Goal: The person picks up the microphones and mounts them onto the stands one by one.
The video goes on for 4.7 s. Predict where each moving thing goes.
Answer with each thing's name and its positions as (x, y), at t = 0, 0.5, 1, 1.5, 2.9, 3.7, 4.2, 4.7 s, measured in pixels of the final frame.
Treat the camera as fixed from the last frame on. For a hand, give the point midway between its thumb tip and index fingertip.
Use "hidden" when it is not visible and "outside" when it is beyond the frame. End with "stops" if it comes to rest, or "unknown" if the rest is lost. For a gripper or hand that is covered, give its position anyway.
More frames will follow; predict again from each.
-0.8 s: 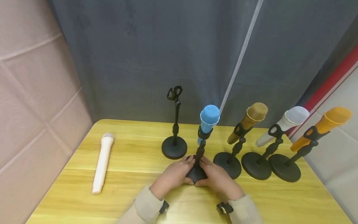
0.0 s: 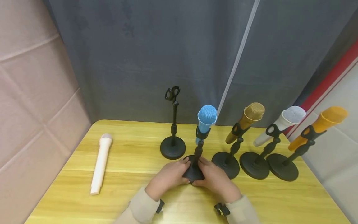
pale pink microphone: (101, 164) (101, 164) (101, 164) (101, 164) (99, 164) (103, 163) (110, 153) (125, 137)
black microphone stand: (174, 129) (174, 129) (174, 129) (174, 129) (174, 129) (171, 132) (168, 139) (165, 147)
left hand: (190, 174) (188, 175) (167, 169) (132, 157) (102, 157) (106, 161) (112, 153) (126, 140)
right hand: (194, 173) (193, 173) (191, 177) (178, 165) (174, 124) (165, 130) (162, 140) (158, 150)

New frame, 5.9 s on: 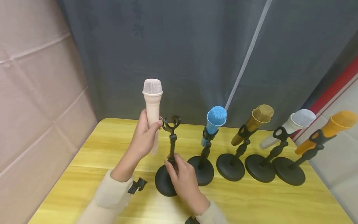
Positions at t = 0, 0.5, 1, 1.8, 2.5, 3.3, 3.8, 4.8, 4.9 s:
pale pink microphone: (153, 112) (167, 105) (170, 107) (171, 110) (174, 117) (173, 114) stops
left hand: (157, 115) (175, 113) (180, 116) (181, 116) (184, 120) (178, 118) (163, 136) (178, 164) (177, 164)
right hand: (165, 162) (165, 162) (165, 162) (165, 162) (165, 162) (164, 164) (165, 171) (165, 180) (165, 180)

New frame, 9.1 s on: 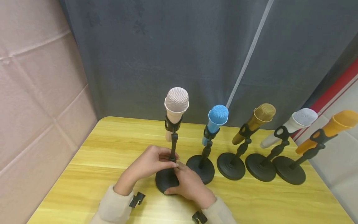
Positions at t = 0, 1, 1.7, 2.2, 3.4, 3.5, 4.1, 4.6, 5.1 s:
pale pink microphone: (175, 113) (175, 113) (175, 113) (175, 113) (175, 113) (175, 113) (175, 113) (175, 115) (174, 128)

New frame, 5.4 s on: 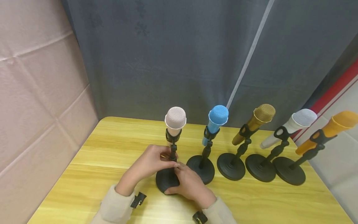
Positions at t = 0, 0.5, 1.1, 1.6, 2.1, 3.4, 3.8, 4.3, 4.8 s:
pale pink microphone: (175, 128) (175, 128) (180, 136) (180, 137) (177, 136) stops

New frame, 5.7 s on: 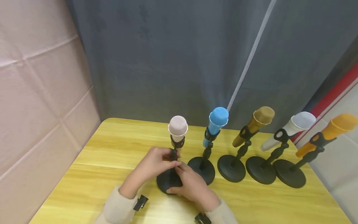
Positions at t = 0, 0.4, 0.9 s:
right hand: (170, 179) (184, 183) (197, 182)

